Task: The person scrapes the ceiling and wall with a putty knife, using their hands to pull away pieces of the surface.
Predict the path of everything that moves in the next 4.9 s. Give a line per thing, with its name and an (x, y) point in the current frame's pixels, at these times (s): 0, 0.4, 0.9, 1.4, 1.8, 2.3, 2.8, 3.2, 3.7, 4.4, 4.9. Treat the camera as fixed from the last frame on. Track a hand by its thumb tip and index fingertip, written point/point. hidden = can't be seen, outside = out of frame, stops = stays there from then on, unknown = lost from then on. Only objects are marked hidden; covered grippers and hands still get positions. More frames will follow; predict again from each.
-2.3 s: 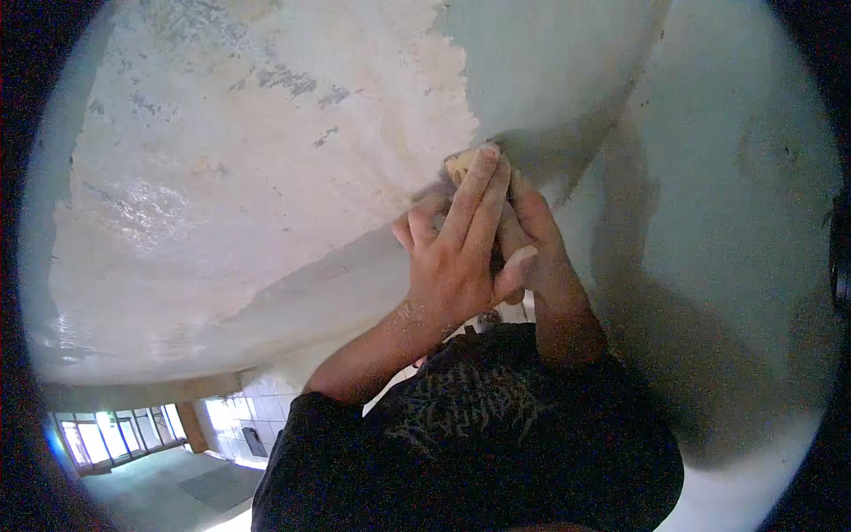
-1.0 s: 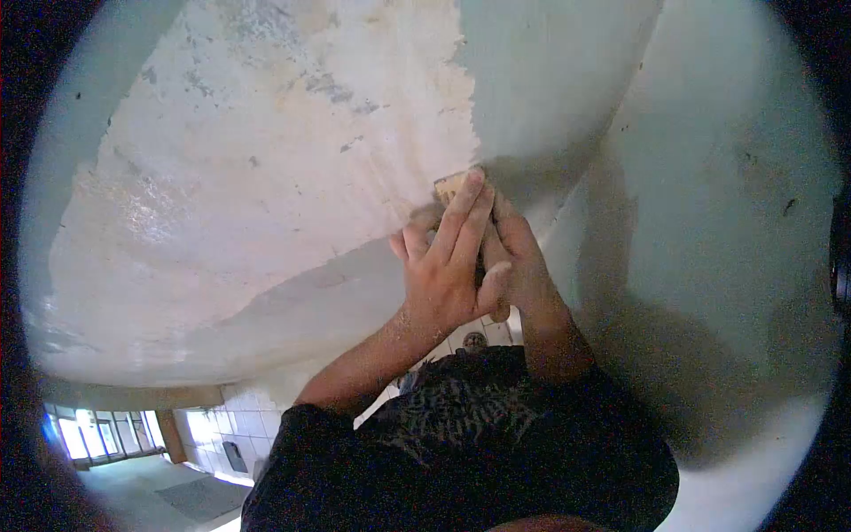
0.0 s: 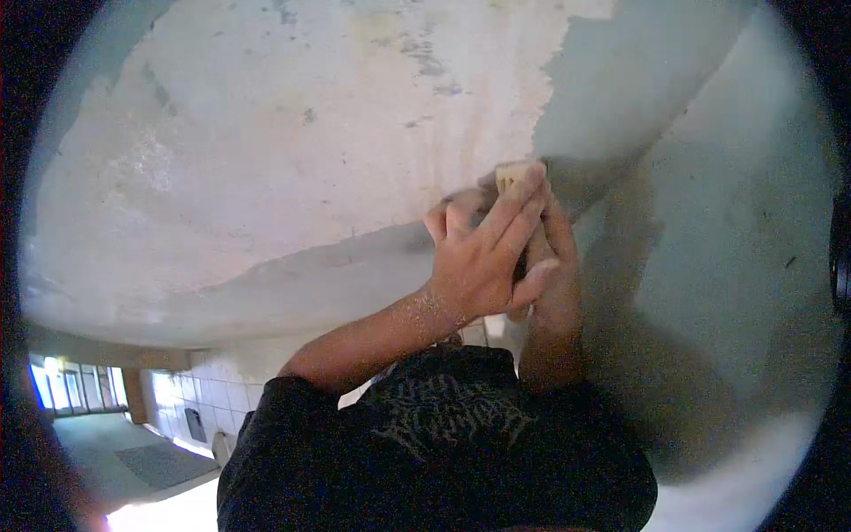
putty knife with wooden handle: (521, 234) (512, 232) (520, 216) (517, 196) (513, 193) (524, 187) (551, 189) (536, 179) (533, 153) (583, 129) (551, 162)
left hand: (549, 265)/(537, 195) (539, 259)/(527, 191) (549, 247)/(534, 174) (549, 231)/(530, 157) (544, 229)/(525, 152) (552, 219)/(532, 140) (580, 229)/(562, 143) (575, 215)/(552, 124) (573, 188)/(547, 92) (612, 166)/(581, 55) (590, 185)/(567, 74)
right hand: (540, 215)/(515, 179) (530, 208)/(506, 177) (544, 194)/(514, 165) (517, 206)/(506, 165) (530, 216)/(506, 175) (548, 179)/(518, 142) (543, 164)/(528, 130) (543, 138)/(529, 103) (536, 116)/(519, 81) (577, 72)/(550, 32) (556, 77)/(524, 34)

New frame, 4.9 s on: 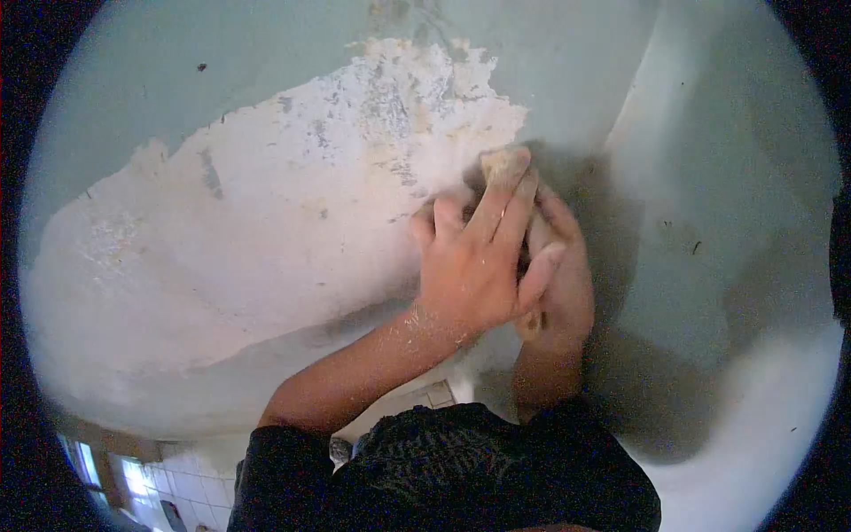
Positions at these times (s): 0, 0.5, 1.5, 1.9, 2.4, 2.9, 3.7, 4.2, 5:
putty knife with wooden handle: (520, 233) (522, 228) (531, 182) (505, 205) (481, 212) (453, 211) (391, 319) (374, 340) (421, 319)
left hand: (546, 243)/(523, 171) (551, 241)/(524, 174) (554, 201)/(531, 144) (533, 215)/(509, 164) (509, 241)/(487, 187) (477, 221)/(455, 170) (379, 319)/(370, 303) (335, 357)/(334, 358) (321, 361)/(317, 357)
right hand: (523, 181)/(494, 145) (535, 182)/(506, 154) (522, 186)/(503, 162) (501, 194)/(492, 171) (481, 201)/(468, 182) (448, 187)/(438, 173) (385, 324)/(376, 313) (377, 346)/(373, 345) (416, 330)/(423, 319)

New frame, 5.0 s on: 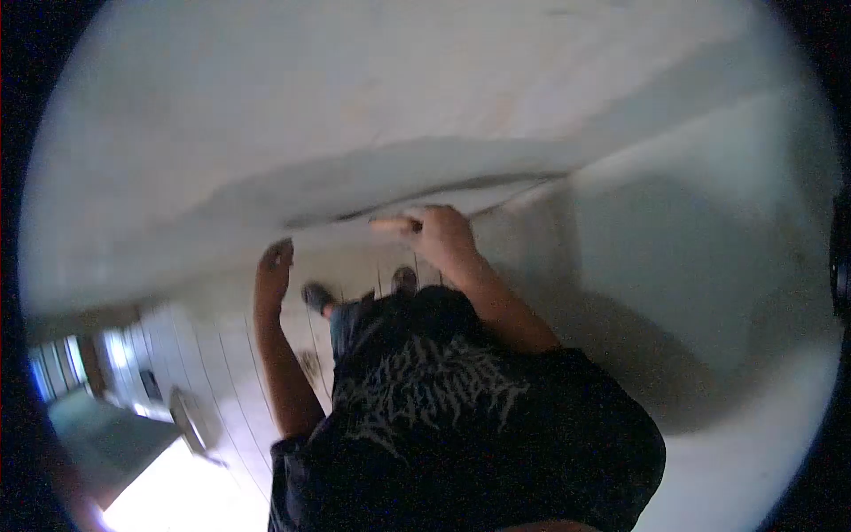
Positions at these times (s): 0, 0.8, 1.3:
putty knife with wooden handle: (406, 225) (436, 211) (485, 249)
left hand: (288, 248)/(286, 241) (368, 240)/(375, 224) (451, 251)/(467, 238)
right hand: (397, 237)/(409, 225) (482, 235)/(483, 208) (468, 253)/(466, 222)

